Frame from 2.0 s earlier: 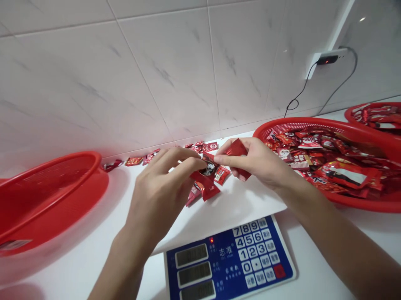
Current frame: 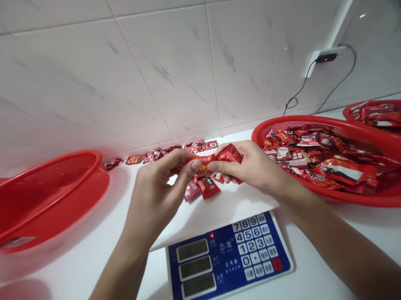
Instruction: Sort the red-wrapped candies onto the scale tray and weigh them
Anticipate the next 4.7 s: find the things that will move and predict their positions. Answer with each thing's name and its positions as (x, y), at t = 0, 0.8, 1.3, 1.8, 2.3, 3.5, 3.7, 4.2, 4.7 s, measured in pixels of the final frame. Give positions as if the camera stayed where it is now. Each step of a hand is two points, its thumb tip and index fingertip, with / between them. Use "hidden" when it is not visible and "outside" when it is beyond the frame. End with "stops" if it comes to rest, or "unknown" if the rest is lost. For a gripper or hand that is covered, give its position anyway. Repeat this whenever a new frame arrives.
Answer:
red candy packet with round emblem: (230, 159) (230, 156) (228, 148) (207, 158) (204, 155) (199, 156) (195, 155) (190, 192) (190, 192)
small red candy with yellow lettering: (204, 164) (206, 164) (215, 173) stops
left hand: (198, 163)/(201, 171) (192, 162)/(202, 172) (203, 166)/(207, 157) (201, 165)/(202, 167) (196, 163)/(198, 162) (200, 161)/(193, 166) (195, 160)/(189, 165) (184, 160)/(178, 162) (185, 161)/(181, 163)
right hand: (202, 169)/(213, 172) (205, 169)/(201, 154) (230, 120)/(204, 121) (207, 160)/(213, 161) (214, 145)/(207, 158) (214, 162)/(210, 155) (217, 154)/(212, 148) (217, 150)/(214, 142) (216, 152)/(213, 145)

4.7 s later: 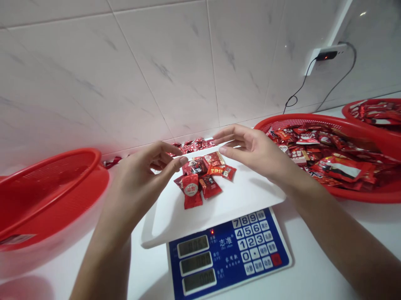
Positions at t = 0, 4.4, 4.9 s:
right hand: (217, 149)/(213, 142) (302, 161)/(286, 145) (303, 144)/(298, 142)

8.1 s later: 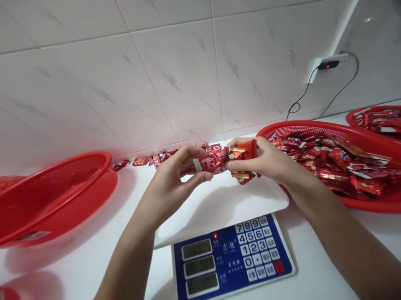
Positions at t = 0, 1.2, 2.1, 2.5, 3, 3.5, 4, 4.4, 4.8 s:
red patterned candy packet with white ends: (212, 162) (209, 154) (206, 185) stops
slim orange-red candy: hidden hidden (210, 164) (202, 156) (209, 167) (211, 162) (210, 162) (203, 164) hidden
dark red candy with white circle label: (244, 178) (247, 174) (235, 187) (239, 176) (242, 183) (242, 185) (239, 184) (239, 176) (222, 178)
red candy with gold ends: (237, 154) (238, 147) (226, 157) (232, 148) (230, 155) (231, 153) (229, 155) (235, 147) (228, 150)
large bright red snack packet: (249, 150) (252, 146) (241, 153) (246, 147) (244, 152) (245, 149) (241, 154) (249, 146) (245, 151)
left hand: (214, 172)/(207, 159) (208, 161)/(199, 158) (218, 168)/(209, 173) (203, 165)/(188, 169) (208, 169)/(207, 172) (199, 164)/(201, 175) (212, 169)/(202, 182) (196, 162)/(194, 171) (223, 168)/(217, 167)
right hand: (225, 170)/(225, 161) (224, 160)/(230, 156) (215, 176)/(216, 167) (219, 164)/(226, 160) (217, 172)/(222, 165) (219, 171)/(220, 164) (214, 171)/(220, 166) (221, 159)/(228, 155) (215, 165)/(214, 157)

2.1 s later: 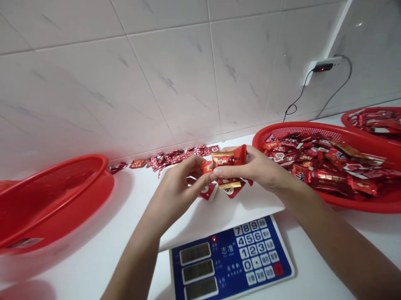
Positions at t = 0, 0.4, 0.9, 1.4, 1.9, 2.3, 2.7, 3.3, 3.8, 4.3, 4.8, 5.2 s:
slim orange-red candy: (207, 167) (199, 159) (207, 170) (208, 165) (207, 165) (201, 167) hidden hidden hidden (219, 175) stops
dark red candy with white circle label: (232, 190) (237, 178) (240, 186) (240, 188) (236, 186) (237, 178) (219, 181) (210, 167) (211, 169) (204, 155) (208, 167) (210, 168)
red candy with gold ends: (223, 160) (230, 150) (228, 157) (228, 156) (226, 157) (232, 149) (225, 153) (230, 155) (229, 156) (232, 153) (232, 154) (230, 158)
large bright red snack packet: (239, 156) (243, 150) (241, 154) (242, 152) (239, 156) (246, 148) (242, 153) (245, 153) (243, 153) (246, 151) (243, 153) (241, 157)
left hand: (215, 170)/(207, 176) (200, 168)/(185, 172) (205, 171)/(204, 175) (197, 167)/(198, 179) (209, 172)/(200, 185) (194, 165)/(192, 173) (220, 171)/(215, 169) (210, 167)/(189, 170) (212, 170)/(192, 172) (198, 164)/(199, 167) (199, 160)/(201, 159) (213, 176)/(204, 168)
right hand: (212, 179)/(213, 169) (217, 167)/(223, 162) (215, 175)/(220, 167) (216, 174)/(217, 166) (211, 174)/(218, 168) (219, 161)/(225, 157) (212, 168)/(211, 160) (215, 171)/(222, 163) (215, 170)/(219, 164) (217, 159)/(226, 164) (214, 167)/(217, 163) (213, 174)/(218, 170)

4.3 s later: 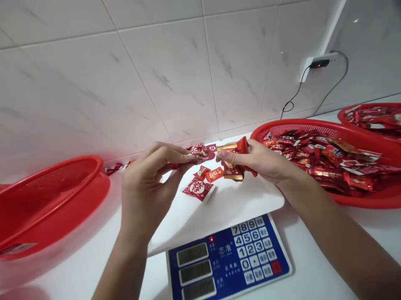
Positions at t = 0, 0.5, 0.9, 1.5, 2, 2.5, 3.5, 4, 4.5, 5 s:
dark red candy with white circle label: (199, 155) (204, 166) (206, 168) (201, 167) hidden hidden hidden hidden hidden hidden
red candy with gold ends: (228, 152) (228, 153) (226, 157) (226, 153) (224, 153) (209, 165) (207, 167) (200, 164) hidden hidden
crimson candy with gold edge: hidden hidden hidden hidden (223, 175) (227, 177) (233, 178) (231, 175) (221, 173) (212, 172)
large bright red snack packet: (242, 150) (240, 152) (237, 155) (238, 152) (239, 154) (233, 154) (232, 157) (235, 154) (233, 156) (229, 165)
left hand: (193, 163)/(194, 167) (194, 159)/(197, 159) (209, 176)/(200, 168) (199, 169)/(200, 167) (216, 175)/(208, 166) (211, 177)/(210, 169) (201, 162)/(197, 170) (196, 163)/(194, 173) (206, 173)/(205, 170) (203, 169)/(204, 185)
right hand: (213, 159)/(222, 163) (209, 167)/(213, 163) (209, 174)/(214, 169) (213, 169)/(216, 161) (208, 160)/(213, 159) (204, 165)/(211, 168) (205, 173)/(221, 172) (207, 169)/(217, 171) (215, 166)/(204, 153) (206, 175)/(216, 174)

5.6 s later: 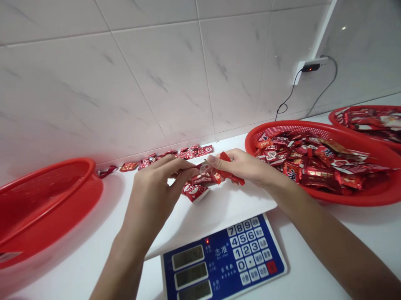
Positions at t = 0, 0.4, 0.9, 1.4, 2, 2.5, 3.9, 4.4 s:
large bright red snack packet: (228, 169) (229, 167) (227, 168) (221, 172) (206, 166) (204, 172) stops
left hand: (194, 166)/(197, 175) (201, 168)/(198, 169) (195, 169)/(180, 188) (217, 178)/(212, 162) (208, 173)/(207, 169) (203, 176)/(210, 167) (199, 175)/(197, 169) (199, 179)/(196, 186)
right hand: (199, 163)/(215, 178) (200, 170)/(218, 175) (204, 160)/(211, 165) (201, 146)/(192, 167) (199, 170)/(201, 155) (201, 179)/(202, 171) (212, 168)/(204, 149) (211, 172)/(202, 151)

